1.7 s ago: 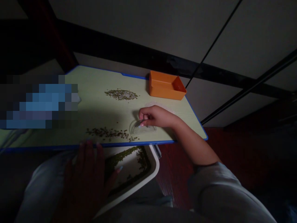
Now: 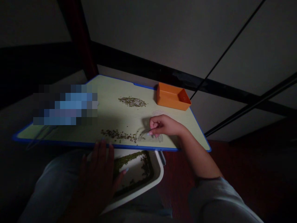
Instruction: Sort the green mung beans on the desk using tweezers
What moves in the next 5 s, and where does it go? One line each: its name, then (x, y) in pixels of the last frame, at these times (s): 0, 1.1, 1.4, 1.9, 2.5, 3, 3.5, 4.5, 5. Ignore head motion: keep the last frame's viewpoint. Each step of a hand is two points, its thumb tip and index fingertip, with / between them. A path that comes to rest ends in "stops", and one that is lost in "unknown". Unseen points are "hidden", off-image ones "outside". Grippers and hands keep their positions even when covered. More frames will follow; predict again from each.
right hand: (148, 137)/(154, 131) (145, 129)/(152, 127) (146, 133)/(152, 129) (145, 136)/(151, 132) (149, 130)/(155, 127) (148, 133)/(153, 130) (150, 134)/(156, 130) (148, 138)/(154, 133) (149, 133)/(155, 131)

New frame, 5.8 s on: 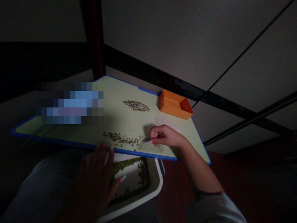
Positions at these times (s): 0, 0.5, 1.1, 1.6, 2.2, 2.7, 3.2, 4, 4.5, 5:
clear plastic protractor: (150, 144) (151, 139) (148, 138) (151, 140) (153, 144) (151, 142) (150, 139) (151, 142) (152, 144) (149, 145)
right hand: (148, 145)/(155, 141) (150, 140)/(156, 137) (146, 138)/(153, 136) (149, 141)/(155, 138) (152, 145)/(158, 140) (149, 143)/(156, 140) (148, 139)/(155, 137) (149, 144)/(155, 140) stops

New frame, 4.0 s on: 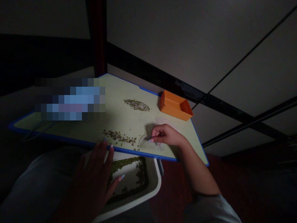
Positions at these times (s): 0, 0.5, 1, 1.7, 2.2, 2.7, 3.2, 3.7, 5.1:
clear plastic protractor: (151, 142) (152, 144) (149, 144) (149, 144) (149, 143) (146, 144) (151, 140) (158, 135) (157, 135)
right hand: (149, 144)/(155, 140) (150, 145)/(156, 142) (149, 146)/(155, 142) (148, 146)/(155, 142) (148, 146)/(154, 142) (145, 146)/(152, 142) (151, 140)/(157, 137) (157, 135)/(163, 133) (155, 135)/(162, 134)

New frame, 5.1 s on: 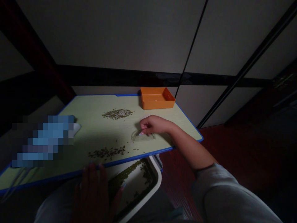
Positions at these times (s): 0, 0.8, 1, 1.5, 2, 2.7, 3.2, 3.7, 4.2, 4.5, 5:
clear plastic protractor: (143, 135) (151, 144) (151, 144) (142, 147) (150, 141) (147, 142) (146, 145) (147, 142) (145, 142) (144, 143) (146, 144)
right hand: (140, 136)/(147, 132) (149, 148)/(153, 140) (149, 147)/(153, 140) (139, 150)/(145, 143) (146, 143)/(151, 138) (145, 143)/(150, 137) (144, 147)/(149, 141) (144, 144)/(149, 139) (142, 144)/(147, 139) (142, 145)/(147, 140) (144, 145)/(149, 140)

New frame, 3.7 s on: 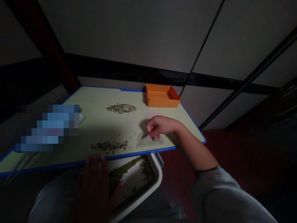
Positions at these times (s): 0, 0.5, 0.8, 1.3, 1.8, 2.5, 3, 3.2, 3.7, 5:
clear plastic protractor: (150, 139) (148, 139) (147, 140) (150, 140) (148, 141) (148, 142) (146, 140) (147, 141) (148, 142) (141, 139)
right hand: (147, 141)/(153, 136) (145, 140)/(150, 136) (145, 141)/(151, 137) (147, 142)/(152, 137) (146, 142)/(151, 138) (146, 143)/(151, 139) (144, 141)/(150, 137) (145, 142)/(150, 139) (146, 143)/(151, 138) (139, 139)/(147, 135)

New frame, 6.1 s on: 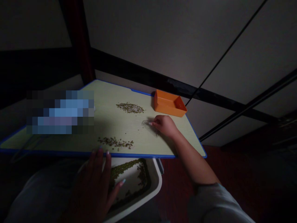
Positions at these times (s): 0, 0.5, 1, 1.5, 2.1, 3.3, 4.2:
clear plastic protractor: (149, 126) (141, 133) (135, 134) (139, 138) (150, 140) (154, 135) (156, 135)
right hand: (150, 124)/(154, 125) (141, 132)/(143, 132) (136, 135)/(137, 132) (140, 138)/(140, 137) (150, 139)/(154, 138) (154, 133)/(159, 134) (156, 134)/(160, 134)

